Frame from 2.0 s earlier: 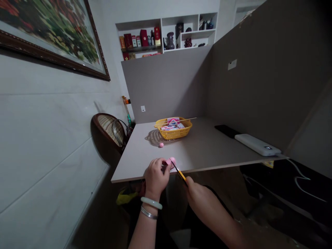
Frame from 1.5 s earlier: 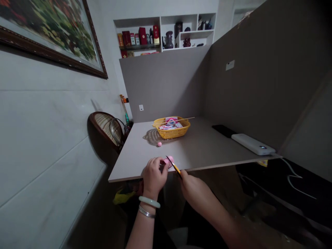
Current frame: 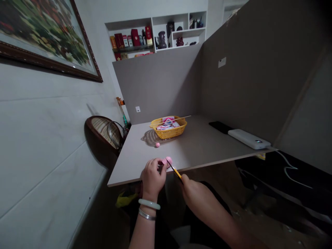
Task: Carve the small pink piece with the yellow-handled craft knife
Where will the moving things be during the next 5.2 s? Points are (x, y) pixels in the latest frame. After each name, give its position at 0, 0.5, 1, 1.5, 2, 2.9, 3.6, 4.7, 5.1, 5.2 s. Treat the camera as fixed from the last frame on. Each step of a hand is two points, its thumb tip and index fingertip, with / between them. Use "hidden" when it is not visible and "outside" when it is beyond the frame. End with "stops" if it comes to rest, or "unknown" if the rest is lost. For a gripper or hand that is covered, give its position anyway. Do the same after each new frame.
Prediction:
yellow-handled craft knife: (176, 172) (177, 173) (177, 172) (173, 167) (180, 177) (182, 176) (174, 170) (181, 175) (181, 174) (177, 170)
left hand: (164, 164)/(162, 163) (165, 164)/(163, 164) (165, 164)/(163, 163) (165, 164)/(163, 163) (168, 166)/(165, 164) (171, 168)/(165, 163) (168, 166)/(164, 164) stops
right hand: (181, 182)/(181, 186) (182, 182)/(182, 187) (181, 182)/(182, 187) (179, 179)/(179, 183) (188, 189)/(187, 195) (190, 189)/(190, 195) (183, 182)/(183, 186) (186, 185)/(185, 189) (186, 183)/(185, 188) (184, 180)/(182, 184)

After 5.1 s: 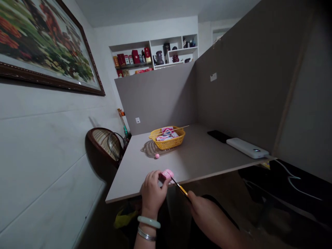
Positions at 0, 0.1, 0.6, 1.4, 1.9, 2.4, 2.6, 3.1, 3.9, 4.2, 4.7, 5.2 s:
yellow-handled craft knife: (182, 188) (177, 183) (173, 180) (176, 181) (175, 182) (179, 185) (180, 186) (176, 182) (182, 189) (186, 186) (181, 184) (180, 183)
right hand: (188, 198)/(186, 204) (185, 195)/(183, 199) (185, 193)/(181, 195) (185, 193)/(184, 198) (183, 194)/(184, 198) (185, 196)/(185, 201) (186, 196)/(186, 201) (186, 194)/(185, 198) (191, 201)/(190, 207) (193, 199)/(194, 205) (189, 195)/(189, 201) (187, 196)/(187, 202)

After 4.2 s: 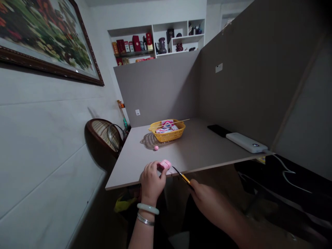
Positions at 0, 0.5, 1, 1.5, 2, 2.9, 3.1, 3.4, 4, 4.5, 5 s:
yellow-handled craft knife: (184, 177) (179, 175) (178, 174) (178, 176) (176, 175) (177, 176) (181, 180) (179, 178) (175, 173) (177, 176) (180, 178)
right hand: (190, 188)/(190, 194) (186, 185)/(186, 190) (185, 186)/(184, 191) (184, 186)/(183, 191) (184, 186)/(183, 190) (184, 187)/(182, 192) (190, 192)/(188, 198) (185, 187)/(183, 192) (183, 185)/(182, 189) (184, 186)/(183, 191) (185, 188)/(185, 193)

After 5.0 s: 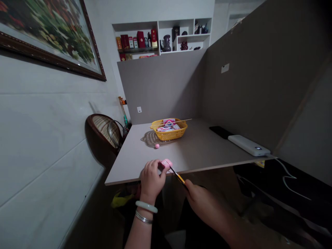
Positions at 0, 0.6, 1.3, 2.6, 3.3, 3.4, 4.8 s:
yellow-handled craft knife: (179, 177) (174, 170) (180, 178) (181, 178) (175, 173) (178, 175) (180, 180)
right hand: (185, 187)/(184, 192) (181, 182)/(181, 186) (185, 186)/(184, 191) (185, 187)/(185, 192) (182, 183)/(180, 186) (184, 186)/(182, 190) (185, 189)/(184, 194)

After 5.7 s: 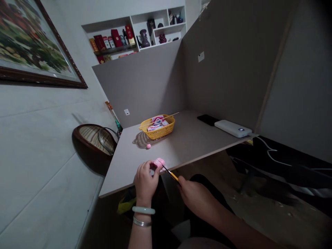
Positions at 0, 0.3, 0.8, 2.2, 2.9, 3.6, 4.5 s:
yellow-handled craft knife: (173, 175) (169, 171) (172, 175) (166, 169) stops
right hand: (179, 184)/(180, 188) (177, 182)/(177, 185) (177, 183)/(179, 187) (173, 179)/(174, 182) (176, 181)/(176, 186) (173, 180)/(174, 183) (174, 181)/(174, 185)

